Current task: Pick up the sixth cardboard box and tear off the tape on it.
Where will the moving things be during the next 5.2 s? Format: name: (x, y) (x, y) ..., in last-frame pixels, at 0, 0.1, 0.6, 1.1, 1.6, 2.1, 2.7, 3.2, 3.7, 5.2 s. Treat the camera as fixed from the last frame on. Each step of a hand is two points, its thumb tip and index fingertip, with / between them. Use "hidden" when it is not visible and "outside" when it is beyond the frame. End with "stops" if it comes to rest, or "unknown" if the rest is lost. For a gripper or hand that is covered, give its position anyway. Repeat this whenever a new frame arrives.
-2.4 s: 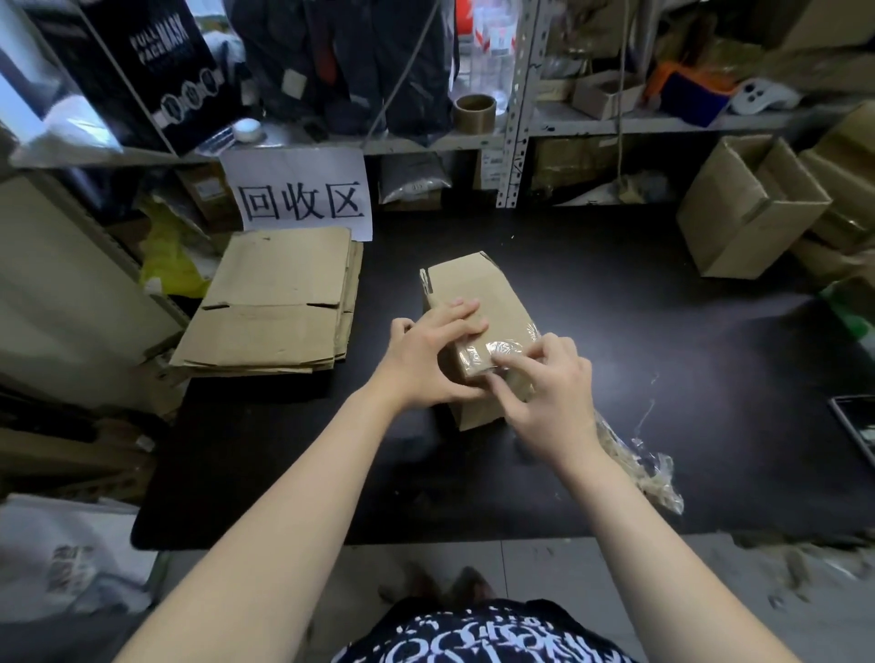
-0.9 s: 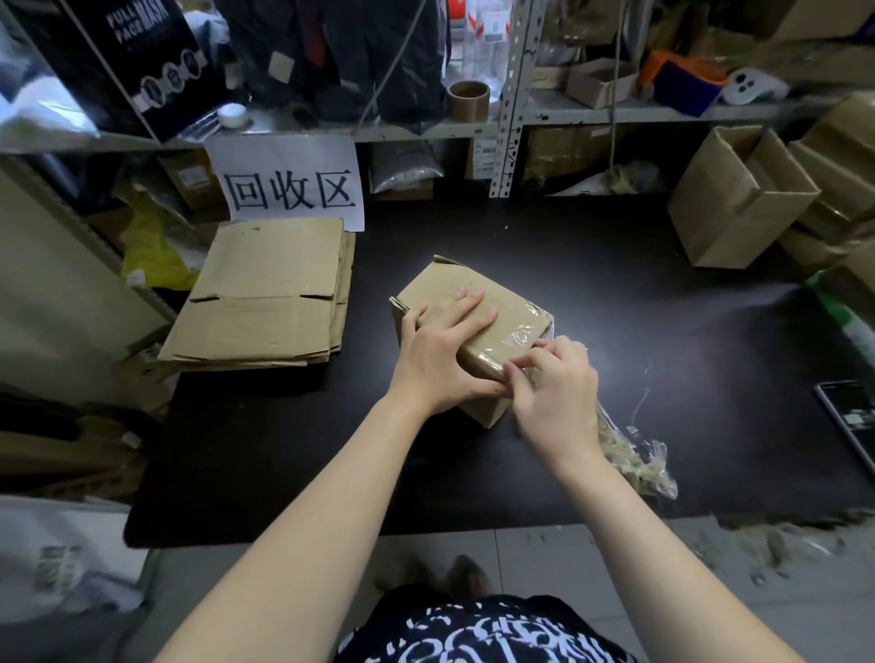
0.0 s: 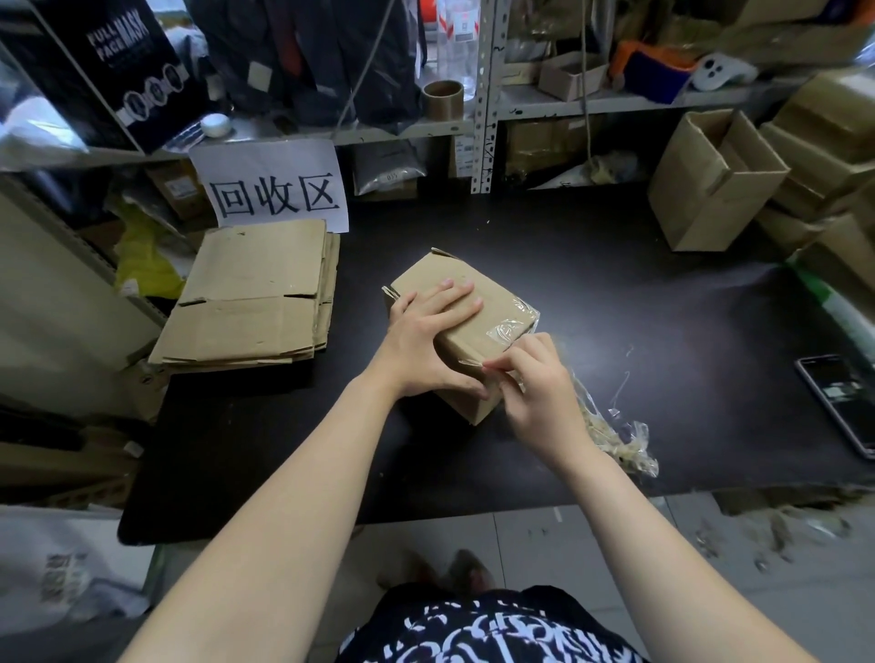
strip of clear packing tape: (503, 342) (504, 343) (501, 344) (530, 341) (553, 330) (545, 323) (541, 321) (532, 338) (524, 335) (519, 291)
left hand: (487, 389)/(479, 297) (486, 391)/(481, 298) (478, 373)/(477, 296) (482, 378)/(482, 290) (505, 328)/(503, 312) (518, 320)/(521, 322) (509, 313)/(505, 327) (514, 325)/(512, 341) (523, 337)/(522, 340) (487, 263)/(479, 255)
right hand: (493, 369)/(493, 371) (493, 369)/(494, 372) (482, 365)/(476, 368) (555, 346)/(551, 344) (562, 339)/(568, 313) (553, 339)/(561, 314) (539, 338)/(551, 310) (543, 345)/(543, 350) (516, 340)/(521, 322) (542, 274)/(541, 283)

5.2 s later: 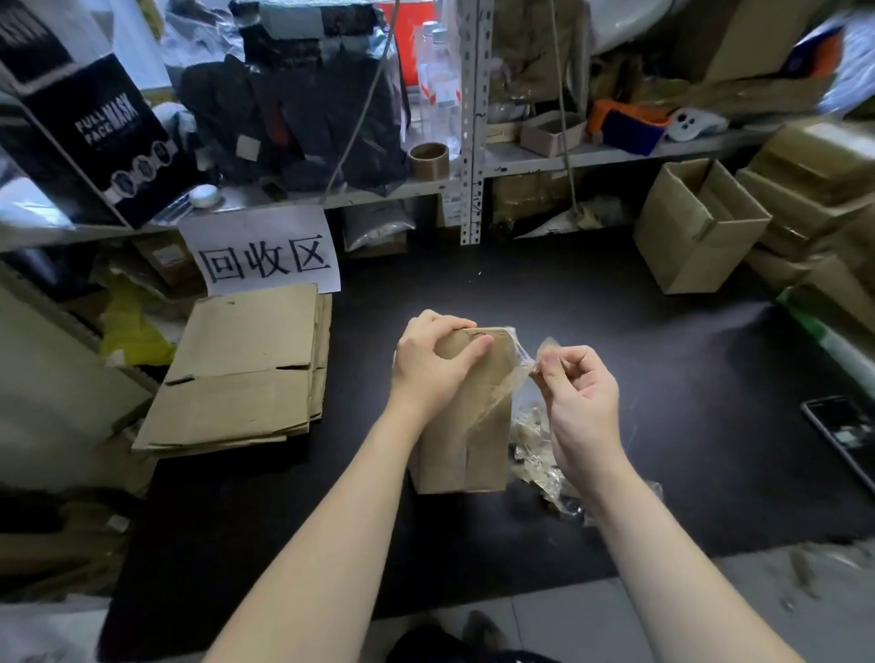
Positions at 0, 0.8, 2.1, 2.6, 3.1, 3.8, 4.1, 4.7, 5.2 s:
small brown cardboard box: (463, 410) (491, 431) (433, 368) (423, 372) (426, 377) (423, 378) (425, 379) (427, 387) (432, 394)
strip of clear packing tape: (522, 369) (550, 404) (482, 390) (471, 359) (477, 363) (605, 426) (557, 455) hidden hidden
left hand: (487, 339)/(478, 330) (536, 380)/(522, 362) (419, 320)/(398, 292) (397, 321)/(367, 299) (411, 331)/(369, 313) (384, 335)/(368, 326) (387, 339)/(372, 328) (389, 341)/(349, 332) (387, 362)/(359, 361)
right hand: (545, 351)/(545, 361) (561, 383)/(566, 386) (497, 394)/(521, 374) (471, 365)/(509, 290) (477, 355)/(480, 362) (616, 427)/(614, 429) (542, 474)/(548, 469) (560, 454)/(579, 410) (502, 410)/(507, 384)

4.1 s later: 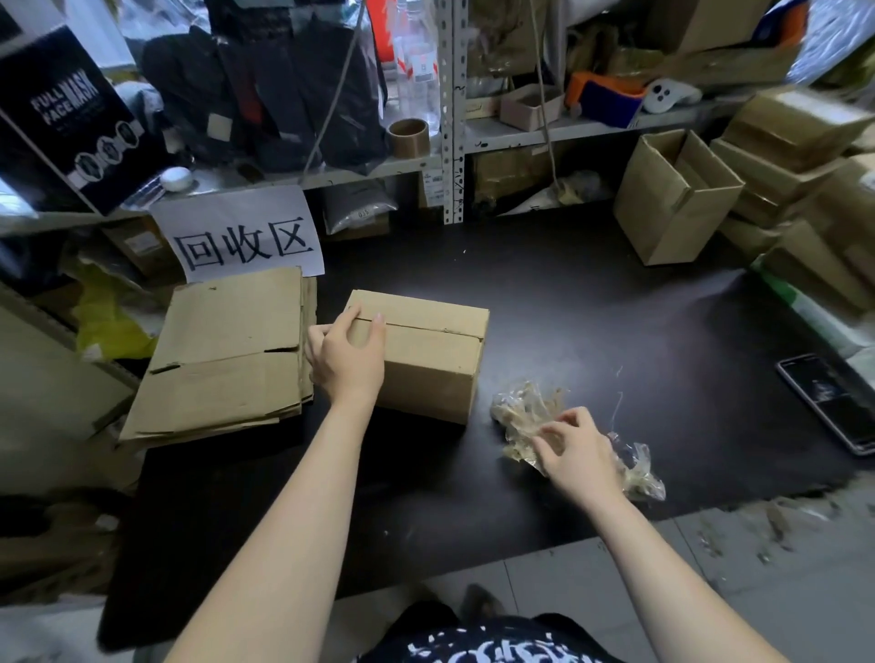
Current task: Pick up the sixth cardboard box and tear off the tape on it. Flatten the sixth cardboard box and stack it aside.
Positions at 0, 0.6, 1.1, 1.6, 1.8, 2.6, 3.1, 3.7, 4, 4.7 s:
small brown cardboard box: (416, 353) (422, 358) (433, 362) (445, 360) (447, 351) (398, 323) (418, 344) (413, 345) (383, 360) (303, 351)
left hand: (376, 314)/(359, 304) (378, 315)/(336, 309) (377, 335)/(349, 336) (401, 362)/(360, 324) (387, 358)/(338, 309) (408, 367)/(370, 331) (313, 351)/(334, 349) (360, 384)/(303, 355) (295, 379)/(257, 369) (140, 390)/(124, 383)
right hand: (533, 440)/(539, 435) (550, 419)/(567, 375) (494, 377)/(497, 352) (471, 386)/(496, 339) (474, 374)/(504, 320) (439, 412)/(436, 351) (471, 378)/(504, 346) (430, 379)/(475, 343) (431, 387)/(457, 346) (270, 355)/(283, 325)

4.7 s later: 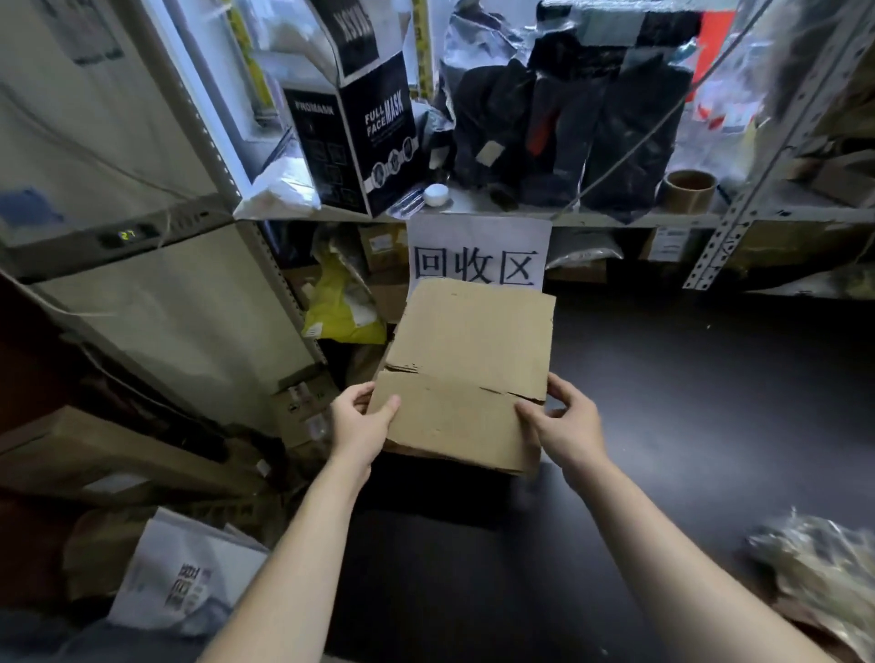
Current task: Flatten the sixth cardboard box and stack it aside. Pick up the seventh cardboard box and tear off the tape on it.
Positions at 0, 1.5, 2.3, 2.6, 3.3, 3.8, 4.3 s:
small brown cardboard box: (468, 372) (402, 350) stops
small brown cardboard box: outside outside outside outside outside (858, 408) (809, 501)
left hand: (395, 399)/(381, 386) outside/(864, 424) outside outside outside (802, 452)/(780, 408) (765, 537)/(752, 516)
right hand: (523, 403)/(538, 373) outside outside outside outside outside (859, 558)/(858, 546)

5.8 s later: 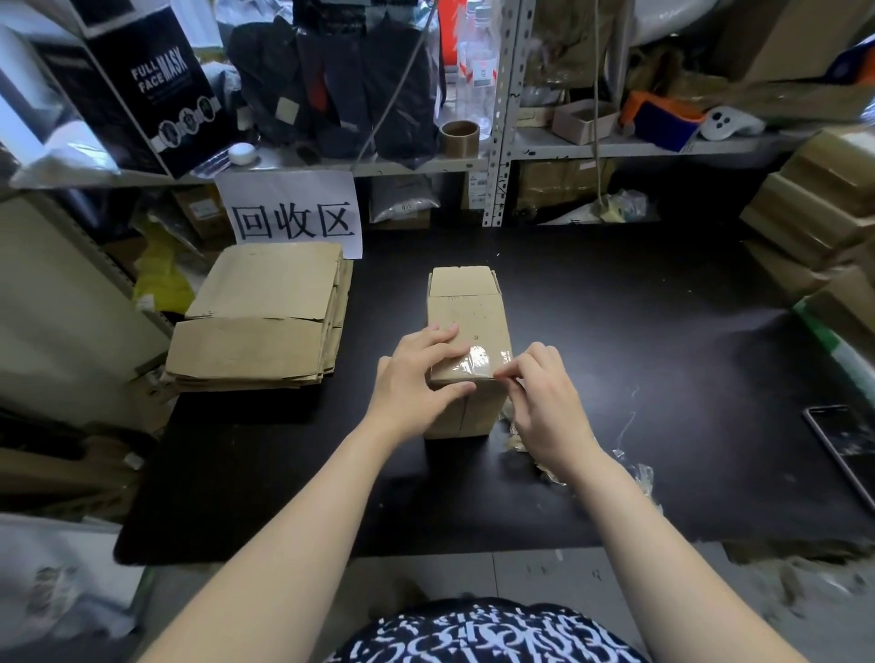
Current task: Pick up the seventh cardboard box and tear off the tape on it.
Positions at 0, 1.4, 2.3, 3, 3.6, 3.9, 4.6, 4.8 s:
small brown cardboard box: (466, 351) (455, 350) (458, 352) (445, 357) (445, 356) (448, 355) (443, 361) (444, 362)
strip of clear packing tape: (485, 373) (479, 368) (489, 373) (481, 371) (478, 368) (477, 375) (532, 368) (537, 361)
strip of clear packing tape: (474, 360) (465, 359) (483, 356) (479, 348) (484, 343) (486, 344) (476, 349) (471, 359)
left hand: (470, 383)/(466, 341) (461, 395)/(456, 336) (479, 395)/(469, 339) (487, 390)/(461, 344) (477, 379)/(463, 324) (486, 390)/(465, 327) (475, 389)/(453, 347) (457, 389)/(460, 330)
right hand: (509, 378)/(502, 380) (508, 370)/(491, 359) (508, 377)/(507, 379) (475, 377)/(481, 383) (472, 369)/(475, 376) (475, 382)/(479, 388) (550, 366)/(554, 375) (567, 355)/(585, 341)

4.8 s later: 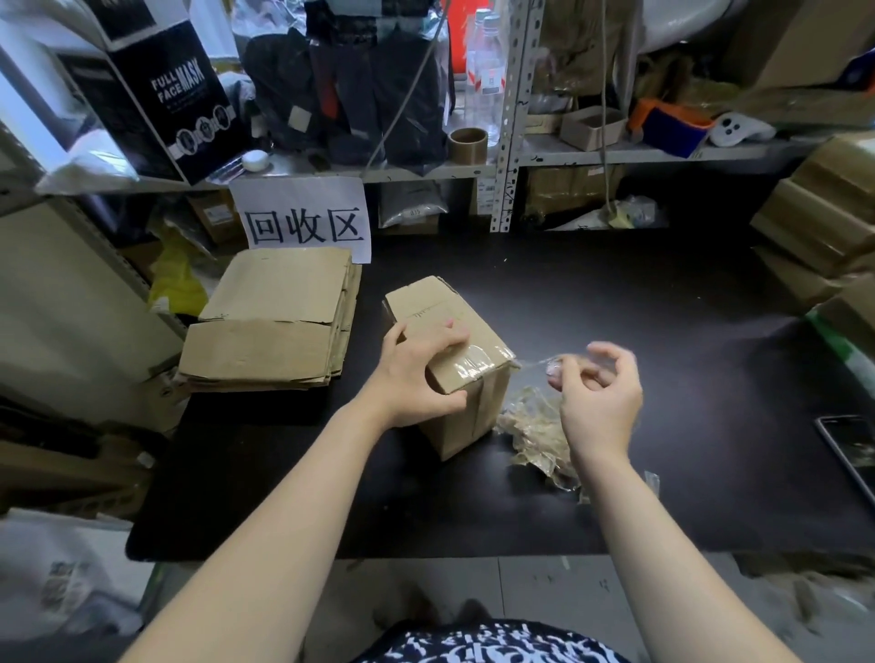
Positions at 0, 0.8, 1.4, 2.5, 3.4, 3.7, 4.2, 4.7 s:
small brown cardboard box: (448, 365) (444, 364) (446, 363) (448, 361) (443, 356) (439, 356) (433, 355) (450, 414)
strip of clear packing tape: (541, 365) (524, 357) (522, 392) hidden hidden hidden hidden hidden
strip of clear packing tape: (476, 362) (467, 366) (472, 371) (476, 374) (512, 374) (497, 390) (490, 404) (487, 395)
left hand: (462, 392)/(465, 333) (483, 386)/(467, 335) (468, 348)/(476, 355) (474, 353)/(473, 361) (471, 363)/(462, 326) (465, 359)/(458, 324) (452, 348)/(445, 316) (410, 321)/(403, 291)
right hand: (571, 359)/(589, 346) (531, 366)/(524, 369) (519, 392)/(519, 388) (487, 366)/(478, 356) (531, 365)/(524, 358) (516, 376)/(509, 369) (491, 412)/(519, 374) (483, 359)/(479, 365)

